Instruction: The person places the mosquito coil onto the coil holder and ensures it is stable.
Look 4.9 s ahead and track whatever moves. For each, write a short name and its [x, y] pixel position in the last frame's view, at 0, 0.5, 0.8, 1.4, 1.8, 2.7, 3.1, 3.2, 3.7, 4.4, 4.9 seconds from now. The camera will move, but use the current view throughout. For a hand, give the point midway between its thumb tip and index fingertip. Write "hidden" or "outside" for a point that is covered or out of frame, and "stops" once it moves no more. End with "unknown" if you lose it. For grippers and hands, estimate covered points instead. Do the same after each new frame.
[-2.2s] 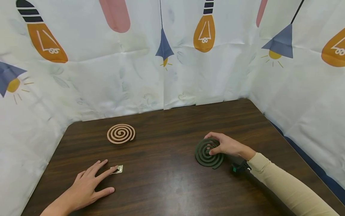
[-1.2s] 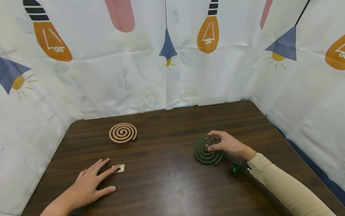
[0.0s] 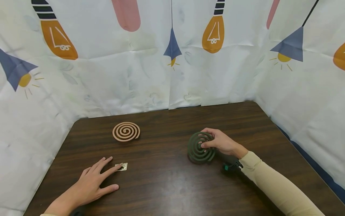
dark green mosquito coil: [202, 146] [196, 145] [194, 145] [191, 144] [187, 143] [179, 142] [175, 142] [174, 142] [169, 144] [160, 146] [153, 148]
right hand: [195, 143] [189, 141] [187, 141] [184, 139] [180, 139] [172, 138] [167, 138] [167, 138] [162, 140] [153, 142] [146, 144]

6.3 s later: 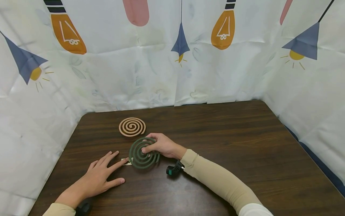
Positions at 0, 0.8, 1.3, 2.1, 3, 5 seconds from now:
dark green mosquito coil: [144, 153] [140, 157] [138, 157] [138, 158] [136, 157] [131, 159]
right hand: [136, 148] [131, 151] [130, 152] [129, 153] [127, 153] [122, 155]

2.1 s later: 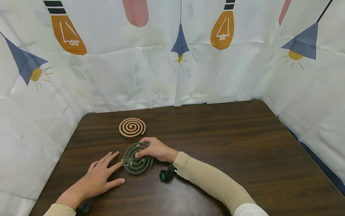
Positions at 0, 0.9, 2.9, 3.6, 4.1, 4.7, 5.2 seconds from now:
dark green mosquito coil: [138, 158] [136, 157] [131, 159] [131, 158] stops
right hand: [129, 154] [127, 153] [122, 155] [122, 154] stops

